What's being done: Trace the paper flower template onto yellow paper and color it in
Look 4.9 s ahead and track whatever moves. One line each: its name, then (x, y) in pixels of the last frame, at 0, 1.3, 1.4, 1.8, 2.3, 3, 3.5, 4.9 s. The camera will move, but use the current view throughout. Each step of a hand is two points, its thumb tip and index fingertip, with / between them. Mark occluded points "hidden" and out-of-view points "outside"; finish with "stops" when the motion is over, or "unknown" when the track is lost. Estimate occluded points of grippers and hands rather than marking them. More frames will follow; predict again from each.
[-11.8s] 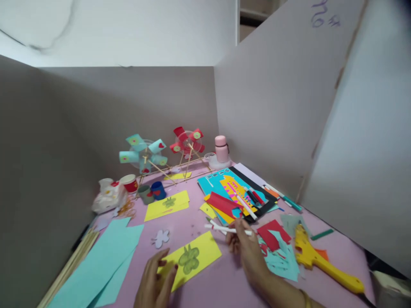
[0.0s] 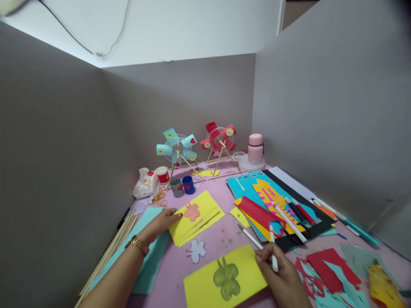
white marker with red tip: (273, 248) (228, 211) (230, 210) (232, 210) (230, 211) (233, 210) (236, 208) (248, 207)
yellow card with green butterfly: (225, 279) (200, 235) (200, 235) (202, 236) (201, 236) (200, 238) (202, 233) hidden
yellow card with pink butterfly: (193, 213) (187, 196) (188, 197) (193, 216) (192, 212) (190, 205) (188, 203) (193, 216)
second yellow card with pink butterfly: (196, 222) (194, 207) (195, 207) (198, 224) (198, 221) (197, 218) (195, 215) (200, 220)
left hand: (185, 216)/(185, 217) (181, 203)/(182, 204) (181, 204)/(182, 205) (186, 218)/(184, 216) unknown
right hand: (255, 255)/(263, 263) (225, 229)/(215, 219) (227, 228)/(217, 217) (225, 229)/(219, 221) (223, 229)/(219, 221) (222, 229)/(218, 218) (225, 222)/(220, 216) (231, 215)/(230, 211)

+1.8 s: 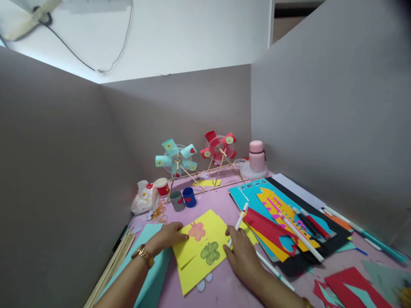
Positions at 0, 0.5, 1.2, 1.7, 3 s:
white marker with red tip: (238, 225) (236, 226) (239, 225) (242, 223) (256, 222)
yellow card with pink butterfly: (196, 233) (195, 228) (192, 221) (190, 218) (196, 232)
second yellow card with pink butterfly: (202, 241) (201, 239) (201, 235) (198, 232) (203, 237)
right hand: (232, 247)/(224, 238) (230, 247)/(224, 238) (229, 248)/(224, 234) (231, 240)/(226, 233) (238, 232)/(236, 227)

